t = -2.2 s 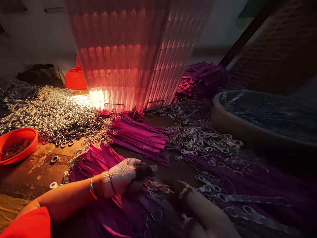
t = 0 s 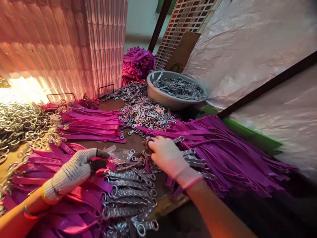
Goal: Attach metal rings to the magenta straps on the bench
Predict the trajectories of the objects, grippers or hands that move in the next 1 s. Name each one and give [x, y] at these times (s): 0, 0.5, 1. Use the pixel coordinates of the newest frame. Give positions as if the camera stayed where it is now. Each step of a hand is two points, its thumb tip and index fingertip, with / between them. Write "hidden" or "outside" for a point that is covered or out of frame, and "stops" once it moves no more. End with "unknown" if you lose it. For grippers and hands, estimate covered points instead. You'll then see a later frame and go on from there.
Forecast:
small dark-handled pliers: [148, 151] [139, 149] [114, 160]
twisted metal link with ring ends: [171, 141] [119, 161] [105, 156]
right hand: [150, 152]/[147, 152] [137, 149]/[130, 144] [109, 167]/[98, 150]

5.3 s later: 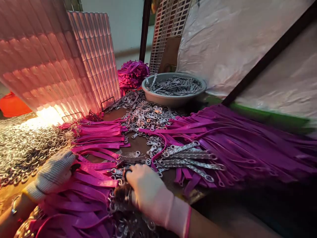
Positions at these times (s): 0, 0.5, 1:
small dark-handled pliers: [126, 180] [146, 150] [160, 128]
magenta strap: [163, 140] [158, 134] [171, 142]
left hand: [75, 161]/[75, 160] [108, 156]/[115, 150] [106, 160]/[116, 154]
right hand: [127, 185]/[130, 181] [166, 137]/[163, 136] [158, 128]/[154, 126]

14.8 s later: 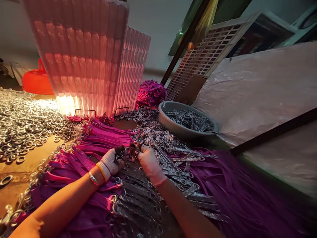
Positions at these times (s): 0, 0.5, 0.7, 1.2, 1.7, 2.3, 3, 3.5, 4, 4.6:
small dark-handled pliers: [136, 151] [135, 155] [139, 154] [141, 155] [136, 163] [129, 158] [114, 170] [136, 187] [140, 198] [132, 178]
right hand: [130, 150]/[130, 148] [130, 154]/[129, 151] [133, 153]/[132, 151] [137, 156]/[134, 154] [139, 169]/[138, 167] [132, 159]/[130, 161] [119, 173]/[116, 171] [135, 187]/[129, 187] [141, 203]/[127, 189] [137, 182]/[132, 180]

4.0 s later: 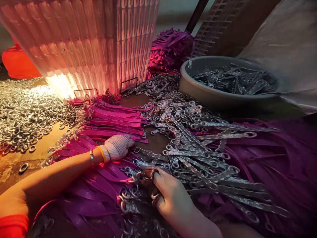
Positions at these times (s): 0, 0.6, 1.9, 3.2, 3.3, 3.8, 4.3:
small dark-handled pliers: [153, 184] [142, 162] [127, 159] [158, 137] [171, 122] [176, 122] [173, 125]
magenta strap with metal rings: hidden [108, 166] [116, 148] [116, 152] [119, 154] [116, 152] [113, 148]
left hand: [129, 149]/[134, 146] [127, 147]/[132, 146] [122, 159]/[118, 162] [125, 153]/[125, 155] [120, 147]/[121, 150] [107, 171]/[113, 169] [107, 168]/[110, 166]
right hand: [154, 189]/[137, 174] [149, 166]/[143, 164] [135, 165]/[128, 162] [158, 140]/[158, 143] [174, 125]/[173, 126] [179, 127]/[175, 126] [175, 129]/[172, 129]

